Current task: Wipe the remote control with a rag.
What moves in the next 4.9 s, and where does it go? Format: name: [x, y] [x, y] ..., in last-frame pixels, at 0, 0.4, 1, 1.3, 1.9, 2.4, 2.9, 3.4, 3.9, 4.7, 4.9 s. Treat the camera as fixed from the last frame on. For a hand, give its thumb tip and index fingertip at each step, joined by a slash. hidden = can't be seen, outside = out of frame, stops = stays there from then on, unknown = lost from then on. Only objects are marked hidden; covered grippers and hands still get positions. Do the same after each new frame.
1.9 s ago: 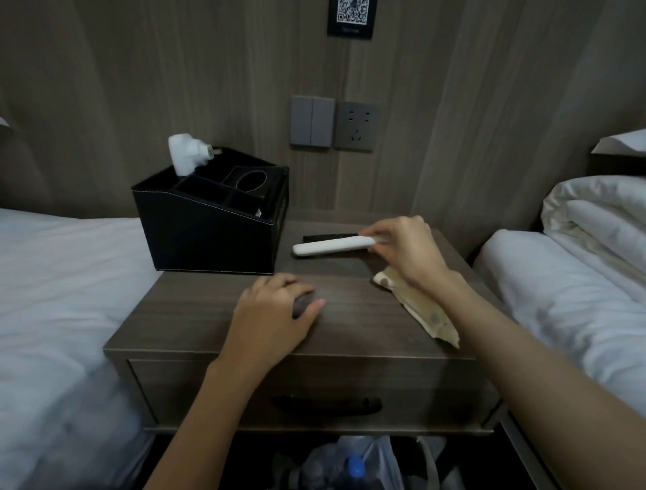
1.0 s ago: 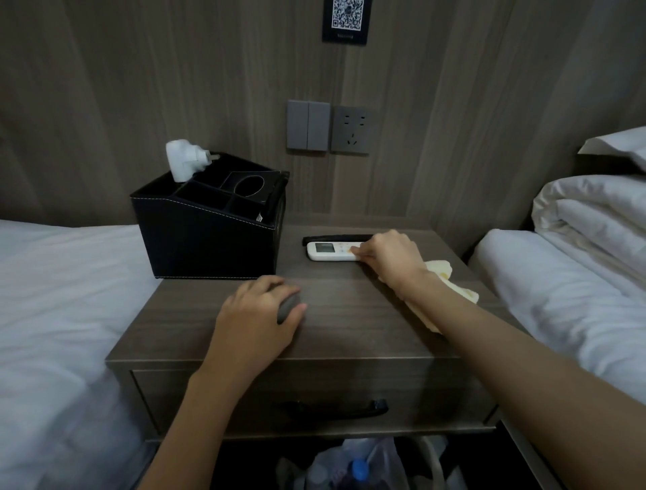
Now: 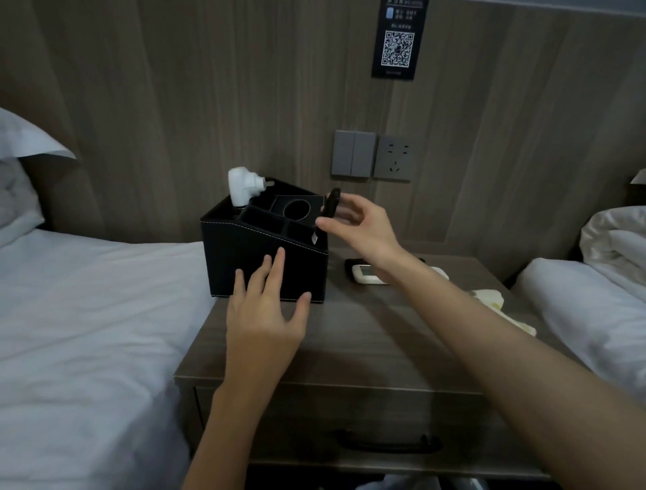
black remote control with barcode sticker: [327, 214] [380, 174] [428, 287] [410, 286] [410, 294] [447, 310] [435, 305] [390, 274] [362, 266] [402, 286] [388, 281]
cream polka-dot rag: [497, 308] [497, 308] [497, 308] [497, 308] [526, 351] [569, 299] [526, 320] [501, 351] [524, 378] [500, 357] [486, 369]
left hand: [309, 291]/[277, 244] [339, 266]/[313, 232] [432, 310]/[430, 268] [411, 300]/[404, 265] [416, 305]/[402, 275] [453, 325]/[442, 290] [441, 317]/[434, 284] [393, 288]/[384, 259] [365, 276]/[349, 252] [398, 299]/[397, 266] [384, 290]/[380, 262]
right hand: [321, 227]/[332, 202] [388, 139]/[405, 117] [446, 242]/[445, 232] [456, 274]/[448, 261] [461, 322]/[464, 308] [484, 261]/[478, 235] [449, 280]/[441, 245] [416, 313]/[403, 280] [425, 338]/[408, 320] [421, 319]/[408, 281] [411, 336]/[394, 298]

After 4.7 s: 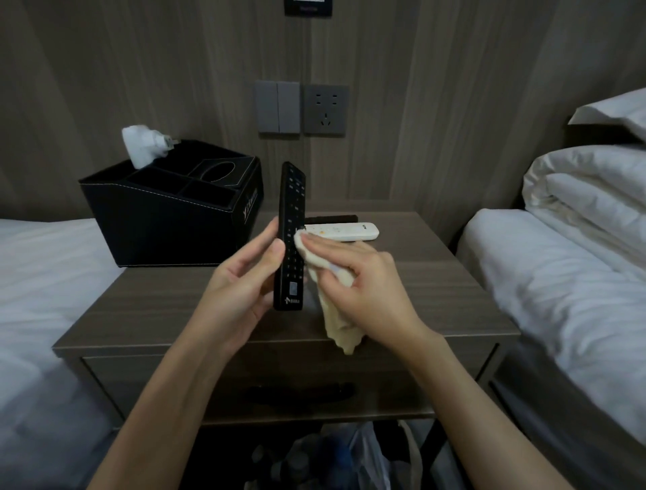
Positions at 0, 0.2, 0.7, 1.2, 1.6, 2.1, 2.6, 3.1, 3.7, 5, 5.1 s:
black remote control with barcode sticker: [291, 236] [279, 232] [262, 220] [331, 233] [338, 250] [327, 257] [327, 264] [287, 234] [267, 222] [245, 223] [258, 230]
cream polka-dot rag: [334, 291] [327, 305] [342, 287] [370, 273] [385, 271] [377, 262] [358, 239] [331, 285] [344, 295] [333, 322] [338, 296]
left hand: [283, 249]/[288, 216] [271, 242]/[270, 213] [265, 235]/[248, 199] [329, 269]/[306, 214] [310, 239]/[331, 257] [319, 264]/[328, 236] [328, 280]/[329, 243] [289, 247]/[288, 218] [269, 230]/[274, 211] [234, 225]/[251, 216] [248, 230]/[269, 222]
right hand: [318, 269]/[300, 231] [310, 288]/[286, 250] [337, 257]/[315, 247] [344, 221]/[344, 235] [359, 220]/[344, 219] [355, 218]/[357, 202] [349, 207]/[342, 177] [311, 259]/[299, 226] [326, 269]/[308, 243] [303, 291]/[283, 274] [323, 264]/[306, 237]

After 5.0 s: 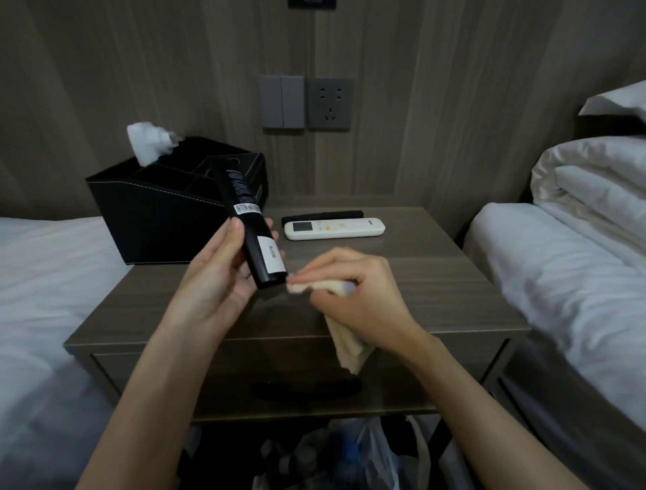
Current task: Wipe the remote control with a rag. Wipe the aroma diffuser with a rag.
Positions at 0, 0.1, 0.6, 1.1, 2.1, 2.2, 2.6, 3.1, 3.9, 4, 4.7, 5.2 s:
black remote control with barcode sticker: [251, 219] [266, 226] [334, 256] [292, 240] [294, 246] [294, 249] [296, 243] [333, 228] [329, 244] [329, 244] [338, 248] [338, 248]
cream polka-dot rag: [343, 318] [348, 292] [370, 241] [347, 291] [433, 280] stops
left hand: [241, 221]/[258, 213] [255, 227]/[276, 218] [329, 260]/[351, 244] [288, 243]/[302, 223] [298, 242]/[294, 217] [294, 242]/[293, 223] [265, 233]/[267, 224] [266, 252]/[255, 225] [293, 266]/[290, 240] [294, 265]/[290, 239] [201, 253]/[171, 202] [186, 260]/[174, 220]
right hand: [311, 287]/[291, 270] [331, 260]/[313, 233] [370, 207]/[372, 196] [326, 282]/[311, 267] [304, 289]/[304, 244] [318, 267]/[312, 241] [318, 262]/[317, 224] [351, 240]/[341, 208] [349, 243]/[339, 226] [349, 243]/[339, 227] [265, 189]/[255, 166] [140, 148]/[167, 113]

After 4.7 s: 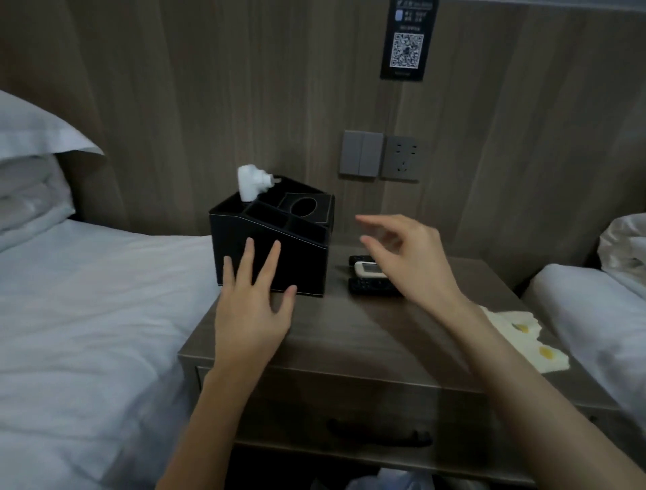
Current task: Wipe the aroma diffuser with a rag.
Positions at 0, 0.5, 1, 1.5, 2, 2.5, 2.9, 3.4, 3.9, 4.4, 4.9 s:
cream polka-dot rag: [523, 338] [523, 338] [523, 338] [523, 338] [523, 338] [523, 338] [523, 338] [482, 342] [494, 297] [444, 311] [492, 311]
white plug-in aroma diffuser: [252, 183] [252, 183] [252, 182] [258, 144] [335, 170] [407, 283] [410, 292] [407, 286] [408, 283] [400, 286] [441, 305]
left hand: [293, 286]/[275, 238] [278, 290]/[269, 253] [280, 278]/[269, 242] [278, 268]/[264, 237] [293, 255]/[280, 225] [404, 301]/[396, 255] [411, 311]/[406, 261] [409, 299]/[391, 252] [408, 297]/[391, 253] [405, 301]/[396, 252] [438, 325]/[430, 268]
right hand: [363, 238]/[355, 216] [248, 187]/[270, 158] [244, 191]/[263, 171] [249, 153]/[270, 136] [330, 180]/[345, 154] [407, 302]/[408, 261] [419, 306]/[412, 267] [469, 322]/[472, 307] [498, 294]/[489, 255] [439, 309]/[425, 261] [492, 283]/[454, 277]

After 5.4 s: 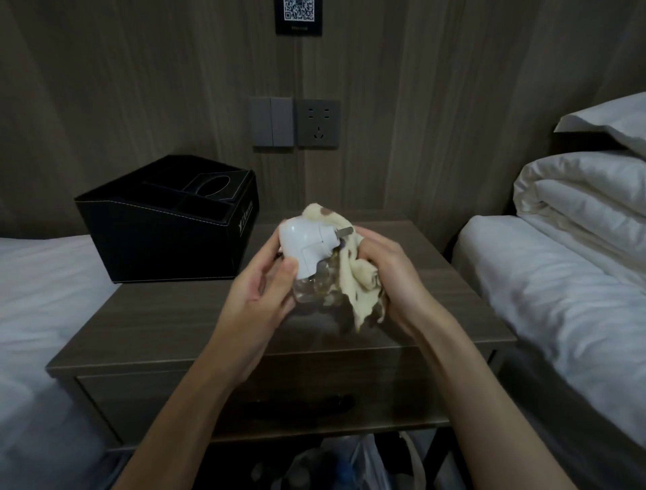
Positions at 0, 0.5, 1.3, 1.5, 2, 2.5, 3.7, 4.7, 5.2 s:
cream polka-dot rag: [351, 268] [306, 276] [351, 285] [353, 306] [353, 306] [353, 306] [353, 306] [331, 251] [324, 260]
white plug-in aroma diffuser: [307, 251] [281, 238] [282, 236] [286, 236] [294, 233] [295, 246] [294, 243] [295, 256] [280, 249]
left hand: [299, 265]/[300, 225] [285, 258]/[262, 215] [285, 253]/[254, 211] [291, 253]/[259, 211] [285, 248]/[270, 209] [291, 269]/[285, 216] [283, 264]/[275, 229] [283, 267]/[288, 236] [275, 257]/[275, 229]
right hand: [351, 258]/[319, 243] [307, 274]/[290, 268] [356, 283]/[342, 243] [338, 258]/[340, 198] [305, 270]/[310, 215] [316, 278]/[313, 231] [322, 276]/[323, 222] [329, 263]/[312, 205] [328, 274]/[300, 243]

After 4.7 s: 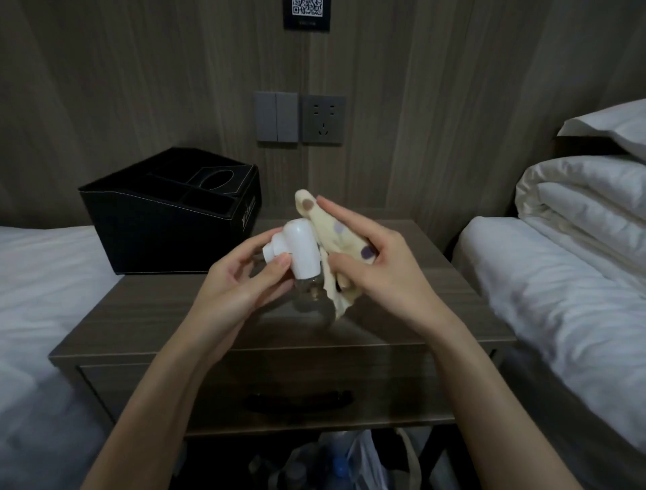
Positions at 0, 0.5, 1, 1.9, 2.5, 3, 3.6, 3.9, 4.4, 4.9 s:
cream polka-dot rag: [336, 248] [329, 256] [349, 273] [344, 266] [363, 263] [376, 251] [337, 261] [346, 245] [400, 262] [437, 280]
white plug-in aroma diffuser: [300, 252] [285, 244] [270, 232] [269, 231] [322, 261] [309, 249] [290, 252] [304, 245] [279, 231] [316, 246]
left hand: [288, 262]/[293, 231] [280, 252]/[280, 224] [265, 237]/[251, 214] [262, 238]/[246, 208] [307, 278]/[310, 235] [300, 267]/[290, 221] [298, 263]/[287, 223] [303, 255]/[287, 220] [270, 239]/[255, 213] [298, 262]/[291, 220]
right hand: [332, 259]/[318, 201] [332, 270]/[305, 239] [351, 275]/[325, 256] [342, 260]/[319, 236] [355, 254]/[333, 226] [372, 238]/[355, 210] [334, 255]/[302, 235] [352, 243]/[325, 200] [389, 247]/[373, 222] [309, 275]/[314, 214]

